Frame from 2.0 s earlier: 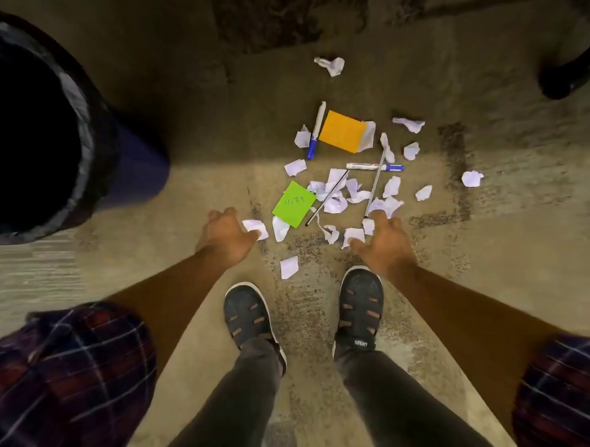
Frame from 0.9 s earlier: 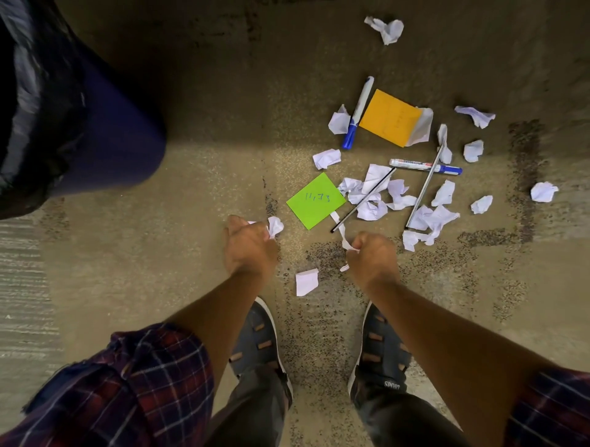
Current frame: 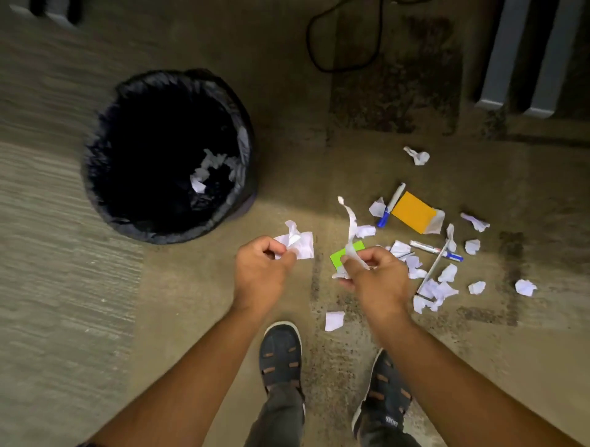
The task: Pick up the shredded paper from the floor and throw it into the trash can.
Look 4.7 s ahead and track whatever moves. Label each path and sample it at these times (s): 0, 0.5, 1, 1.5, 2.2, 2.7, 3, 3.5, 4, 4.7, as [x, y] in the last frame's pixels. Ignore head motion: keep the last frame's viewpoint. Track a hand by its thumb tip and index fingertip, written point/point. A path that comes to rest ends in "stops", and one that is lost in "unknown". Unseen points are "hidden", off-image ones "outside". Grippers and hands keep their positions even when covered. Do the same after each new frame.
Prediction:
small bunch of white paper scraps: [295, 242] [161, 188] hidden hidden hidden hidden hidden hidden hidden hidden
long white paper strip with scrap: [352, 236] [201, 151] hidden hidden hidden hidden hidden hidden hidden hidden
square white paper scrap: [335, 321] [335, 321] [335, 321] [335, 321] [335, 321] [337, 319] [335, 320] [334, 323] [310, 274] [153, 182]
clump of crumpled white paper: [436, 293] [436, 293] [436, 293] [436, 293] [436, 293] [426, 287] [427, 289] [424, 301] [378, 263] [149, 171]
left hand: [293, 253]/[287, 259] [162, 198]/[153, 204] [158, 181]/[157, 177] [285, 208]/[283, 206] [343, 317]/[339, 290] [333, 323]/[339, 301] [333, 315]/[337, 308] [338, 318]/[334, 317] [309, 264]/[307, 265] [150, 183]/[164, 177]
right hand: [348, 259]/[351, 263] [208, 182]/[202, 179] [235, 178]/[234, 166] [354, 234]/[358, 217] [417, 303]/[450, 271] [412, 302]/[437, 267] [426, 300]/[435, 279] [413, 302]/[420, 294] [367, 264]/[369, 256] [160, 156]/[180, 152]

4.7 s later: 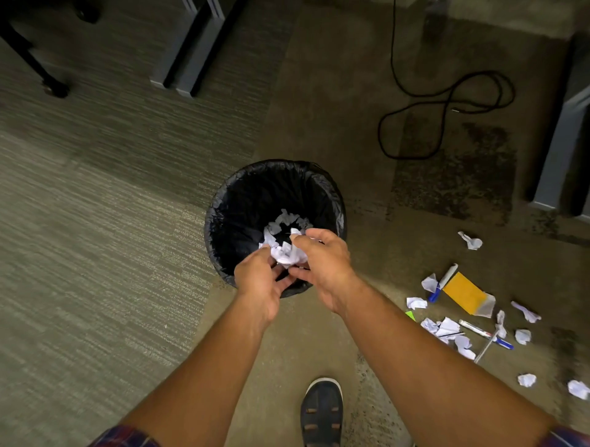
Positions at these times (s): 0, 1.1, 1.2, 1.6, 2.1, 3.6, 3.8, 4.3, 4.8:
crumpled white paper wad: [578, 389] [578, 389] [578, 389] [578, 389] [580, 389] [530, 386] [544, 386] [505, 367] [399, 318]
bunch of torn white paper strips: hidden [467, 381] [467, 381] [467, 381] [480, 399] [458, 351] [452, 349] [441, 346] [334, 304]
left hand: [271, 251]/[280, 247] [433, 327]/[426, 312] [448, 333]/[443, 319] [500, 381]/[497, 369] [497, 401]/[495, 387] [470, 356]/[468, 355] [472, 355]/[468, 348] [457, 343]/[462, 338] [336, 297]/[341, 290]
right hand: [293, 238]/[301, 233] [520, 375]/[528, 357] [544, 384]/[551, 365] outside [574, 400]/[587, 382] [528, 387]/[529, 377] [538, 379]/[537, 382] [505, 354]/[497, 349] [398, 303]/[388, 295]

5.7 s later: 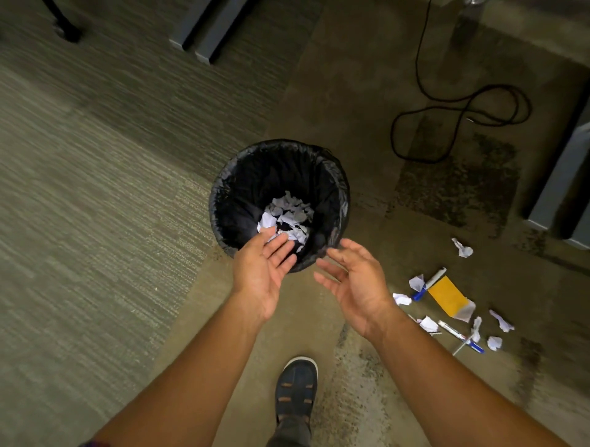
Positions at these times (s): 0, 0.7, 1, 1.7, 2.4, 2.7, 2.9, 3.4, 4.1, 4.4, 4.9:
small crumpled white paper scraps: [417, 283] [417, 283] [417, 283] [417, 283] [417, 281] [411, 293] [407, 302] [409, 308] [392, 302] [373, 304] [282, 266]
bunch of folded white paper scraps: [502, 321] [502, 321] [502, 321] [477, 319] [491, 329] [483, 316] [470, 311] [476, 321] [480, 316] [438, 289] [329, 240]
left hand: [265, 234]/[277, 232] [413, 312]/[403, 299] [412, 309]/[405, 292] [405, 294]/[404, 289] [422, 280]/[416, 281] [406, 282]/[398, 279] [416, 309]/[404, 301] [410, 309]/[402, 306] [397, 305]/[398, 303] [377, 293]/[387, 287] [284, 242]/[290, 243]
right hand: [331, 254]/[337, 241] [485, 346]/[489, 337] [502, 333]/[509, 326] [475, 334]/[487, 324] [488, 329]/[488, 326] [472, 319]/[478, 323] [467, 311]/[469, 318] [470, 324]/[480, 326] [474, 320]/[499, 330] [432, 297]/[460, 308] [323, 250]/[340, 252]

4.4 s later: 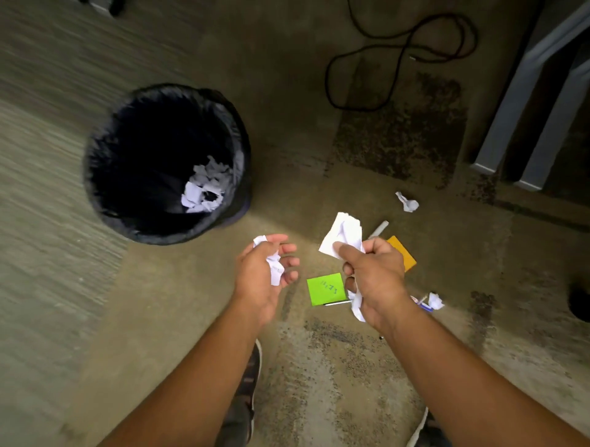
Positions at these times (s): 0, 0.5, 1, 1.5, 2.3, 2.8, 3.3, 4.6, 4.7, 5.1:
small crumpled white paper scraps: [272, 263] [158, 229] hidden hidden hidden hidden hidden hidden hidden hidden
bunch of folded white paper scraps: [343, 237] [197, 190] [174, 192] hidden hidden hidden hidden hidden hidden hidden
small crumpled white paper ball: [435, 300] [435, 300] [435, 300] [435, 300] [435, 300] [433, 297] [425, 293] [420, 295] [414, 296] hidden
crumpled and flat white paper scraps: [363, 289] [363, 289] [363, 289] [363, 289] [363, 289] [363, 289] [363, 289] [361, 277] [356, 275] [336, 275]
left hand: [276, 250]/[286, 241] [149, 200]/[157, 200] [112, 183]/[139, 192] [168, 186]/[185, 190] [353, 284]/[354, 276] [355, 285]/[359, 281] [350, 280]/[353, 280] [355, 276]/[357, 271] [349, 273]/[353, 268] [327, 277]/[334, 269]
right hand: [336, 247]/[362, 255] [190, 202]/[208, 202] [175, 179]/[180, 185] [235, 196]/[234, 196] [434, 300]/[435, 296] [433, 294]/[443, 298] [428, 288]/[435, 298] [423, 294]/[429, 293] [420, 294]/[417, 291] [378, 306]/[384, 309]

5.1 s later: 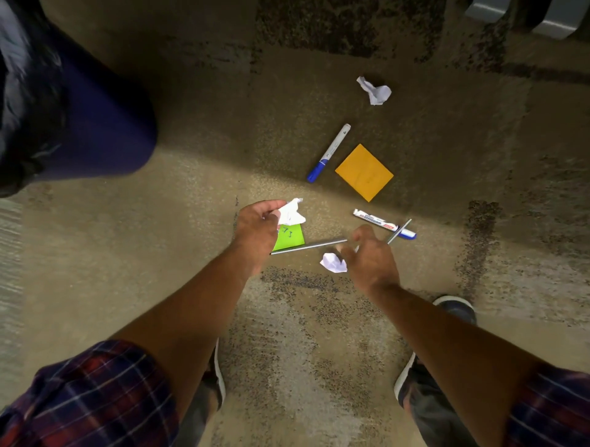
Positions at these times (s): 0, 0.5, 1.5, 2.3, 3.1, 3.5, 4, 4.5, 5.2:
crumpled and flat white paper scraps: [289, 213] [269, 219] outside hidden hidden hidden hidden hidden hidden
rounded crumpled white paper scrap: [334, 263] [322, 255] outside hidden hidden hidden hidden hidden hidden
twisted white paper scrap: [375, 91] [375, 91] [375, 91] [375, 91] [375, 91] [368, 90] [369, 120] [42, 60] hidden
left hand: [274, 216]/[283, 204] [252, 224]/[260, 211] outside outside [293, 175]/[284, 155] [307, 179]/[298, 157] [293, 185]/[275, 142] [32, 152]/outside outside
right hand: [345, 243]/[354, 245] [332, 257]/[335, 259] outside [39, 45]/[46, 42] [370, 139]/[371, 107] [354, 135]/[365, 100] [341, 165]/[356, 122] [14, 146]/[31, 63] outside

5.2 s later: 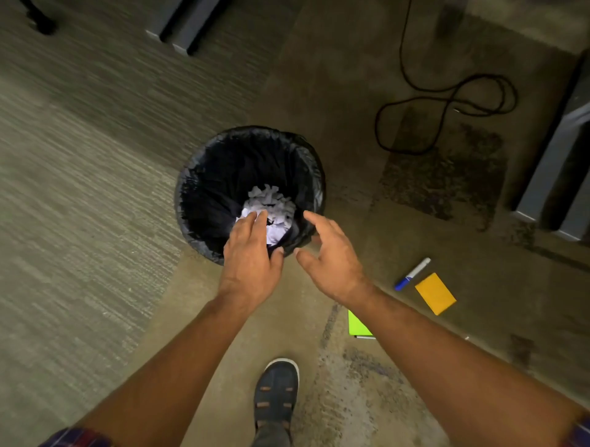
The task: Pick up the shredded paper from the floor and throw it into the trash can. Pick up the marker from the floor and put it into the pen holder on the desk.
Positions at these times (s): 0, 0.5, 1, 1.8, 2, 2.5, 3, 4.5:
white marker with blue cap: [412, 274] [412, 274] [412, 274] [415, 283] [423, 290] [487, 305] outside hidden
blue-capped marker with red label: [455, 338] [455, 338] [455, 338] [456, 321] [472, 315] outside outside hidden
left hand: [283, 250]/[265, 212] [382, 268]/[382, 230] [417, 287]/[415, 272] [410, 300]/[408, 294] [416, 307]/[419, 294] [504, 330]/[493, 306] outside unknown
right hand: [303, 255]/[309, 216] [420, 332]/[420, 309] [462, 339]/[461, 327] [456, 327]/[456, 323] [471, 322]/[469, 309] outside outside unknown

